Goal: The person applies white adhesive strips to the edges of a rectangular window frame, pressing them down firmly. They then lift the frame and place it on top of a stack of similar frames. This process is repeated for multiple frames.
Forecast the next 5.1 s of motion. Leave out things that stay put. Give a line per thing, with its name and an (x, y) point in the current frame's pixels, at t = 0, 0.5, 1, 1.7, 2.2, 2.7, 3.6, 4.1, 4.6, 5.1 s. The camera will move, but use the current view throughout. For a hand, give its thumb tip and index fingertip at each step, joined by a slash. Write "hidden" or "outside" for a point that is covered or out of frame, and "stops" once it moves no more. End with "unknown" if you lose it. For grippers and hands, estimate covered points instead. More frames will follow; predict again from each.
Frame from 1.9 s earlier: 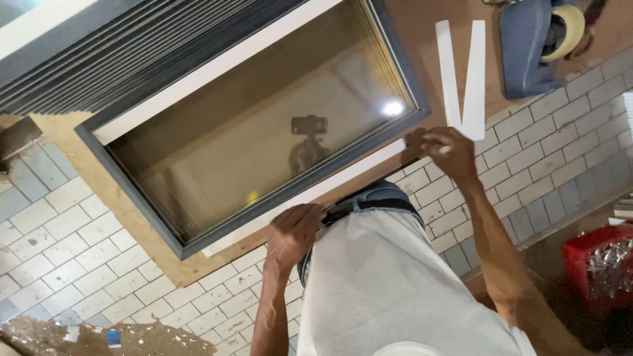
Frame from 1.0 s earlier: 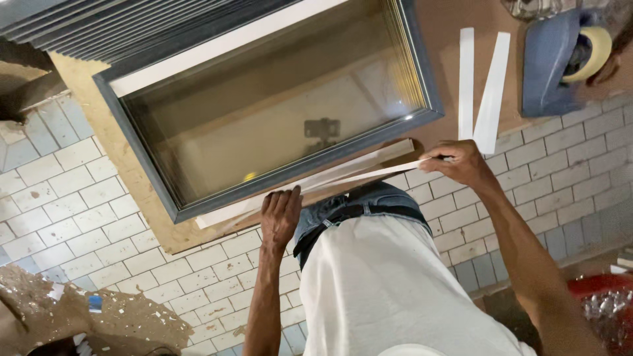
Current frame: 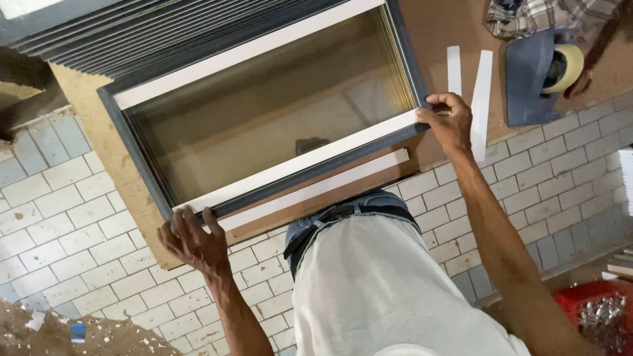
short white strip: (482, 105) (482, 105) (473, 104) (466, 104) (466, 104) (466, 104) (467, 98) (470, 103) (426, 84) (403, 97)
short white strip: hidden hidden hidden hidden hidden hidden hidden (471, 102) (426, 83) (398, 101)
left hand: (205, 209)/(189, 209) (198, 209)/(183, 212) (326, 145)/(324, 140) (362, 130)/(362, 128) (364, 137)/(363, 133) (363, 139)/(362, 136) (378, 137)/(378, 129) (376, 145)/(377, 137) (429, 100)/(424, 100) (408, 97)/(408, 98)
right hand: (418, 112)/(428, 100) (465, 139)/(480, 128) (436, 161)/(465, 138) (565, 119)/(561, 115) (545, 129)/(542, 126) (531, 141)/(528, 139) (455, 117)/(492, 84) (465, 115)/(497, 88) (437, 121)/(477, 79) (421, 116)/(436, 81)

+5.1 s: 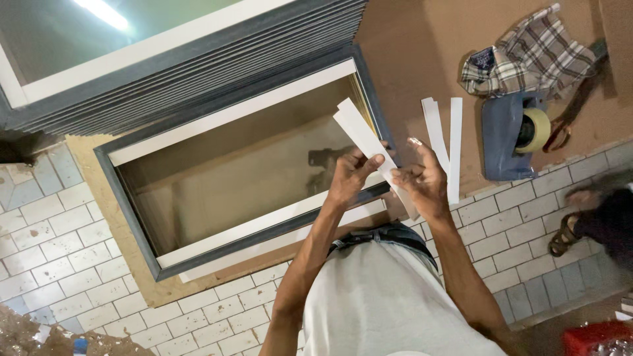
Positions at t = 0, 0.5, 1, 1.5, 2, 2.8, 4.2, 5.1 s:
short white strip: (379, 156) (373, 166) (363, 125) (371, 128) (369, 124) stops
short white strip: (373, 161) (439, 152) (452, 135) stops
piece of clear tape: hidden hidden hidden hidden (412, 147) (384, 138) (355, 60) hidden
left hand: (382, 158)/(383, 157) (365, 146)/(369, 149) (360, 111)/(344, 85) (367, 112)/(357, 81) (365, 113)/(357, 88) (379, 141)/(376, 141) (362, 98)/(343, 77) (362, 97)/(344, 62)
right hand: (395, 175)/(411, 141) (438, 151)/(475, 128) (377, 159)/(402, 127) (397, 160)/(424, 125) (409, 178)/(406, 142) (397, 152)/(392, 115) (375, 64)/(354, 58) (432, 90)/(430, 61)

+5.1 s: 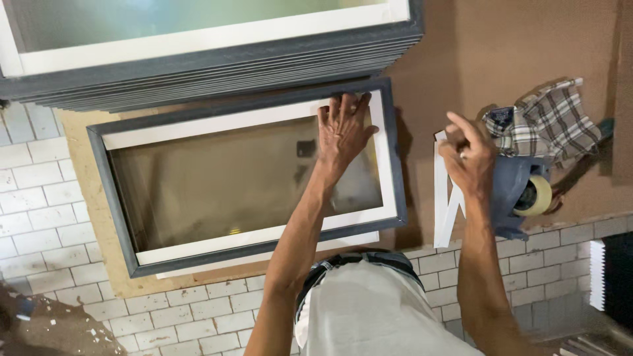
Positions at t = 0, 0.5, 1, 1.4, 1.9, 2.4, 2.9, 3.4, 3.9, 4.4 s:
piece of clear tape: hidden hidden hidden hidden (496, 242) (437, 251) (394, 266) (386, 237) (375, 226) (377, 224)
left hand: (377, 131)/(367, 94) (376, 127)/(369, 78) (372, 147)/(367, 110) (378, 217)/(388, 203) (400, 244)/(407, 232) (412, 238)/(422, 232) (384, 258)/(389, 254) (380, 234)/(384, 229) (360, 214)/(376, 203) (361, 215)/(385, 203)
right hand: (447, 142)/(452, 116) (536, 228)/(546, 213) (508, 227)/(499, 224) (508, 244)/(506, 242) (491, 240)/(489, 239) (449, 274)/(440, 257) (396, 270)/(414, 242) (386, 245)/(386, 243) (377, 240)/(373, 229) (377, 237)/(374, 227)

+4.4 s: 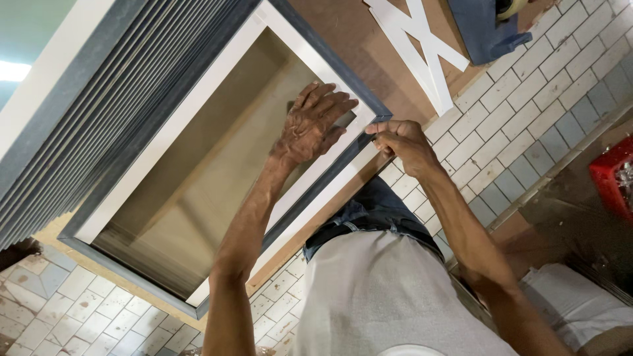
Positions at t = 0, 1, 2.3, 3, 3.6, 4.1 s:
piece of clear tape: hidden hidden hidden (516, 39) (484, 81) (357, 191)
left hand: (344, 131)/(357, 102) (360, 125)/(362, 119) (388, 143)/(384, 139) (392, 158)/(388, 158) (420, 146)/(410, 132) (359, 206)/(352, 199)
right hand: (377, 141)/(369, 134) (463, 160)/(459, 147) (512, 28)/(509, 24) (510, 47)/(508, 47) (491, 89)/(486, 73) (380, 199)/(368, 186)

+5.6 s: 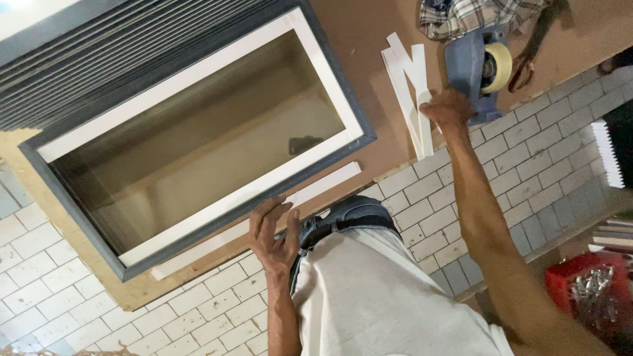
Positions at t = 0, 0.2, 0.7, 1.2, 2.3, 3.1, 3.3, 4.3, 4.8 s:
short white strip: (415, 81) (414, 81) (380, 85) (135, 187) (94, 199) (86, 202) stops
piece of clear tape: (284, 199) (251, 206) hidden hidden hidden (32, 149) (56, 144) hidden hidden
left hand: (294, 212)/(289, 206) (254, 222)/(248, 216) (169, 230)/(130, 223) (95, 256)/(50, 264) (95, 158)/(16, 145) (59, 162)/(31, 149) (55, 144)/(65, 146) (71, 143)/(46, 134) (62, 148)/(54, 139)
right hand: (418, 104)/(438, 96) (419, 106)/(431, 101) (372, 120)/(373, 112) (158, 202)/(148, 170) (109, 191)/(88, 164) (115, 193)/(94, 161) (107, 196)/(92, 158) (119, 195)/(93, 162) (118, 196)/(87, 161)

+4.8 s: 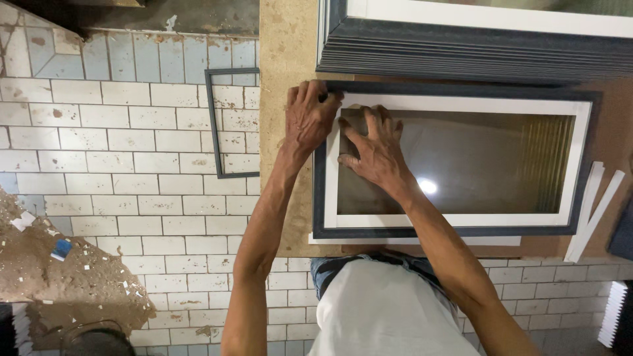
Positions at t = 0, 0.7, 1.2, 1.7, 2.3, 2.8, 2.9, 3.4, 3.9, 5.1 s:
piece of clear tape: hidden hidden hidden hidden hidden outside outside (628, 273) (603, 253) (334, 209)
left hand: (335, 104)/(339, 94) (338, 110)/(339, 79) (337, 115)/(326, 75) (351, 207)/(364, 200) (478, 252)/(488, 249) (504, 247)/(515, 242) (514, 256)/(522, 245) (499, 273)/(501, 252) (545, 267)/(540, 251) (335, 207)/(313, 199)
right hand: (339, 165)/(341, 124) (335, 159)/(336, 117) (382, 175)/(399, 140) outside outside outside outside (632, 259)/(632, 269) outside/(615, 262) (367, 207)/(347, 198)

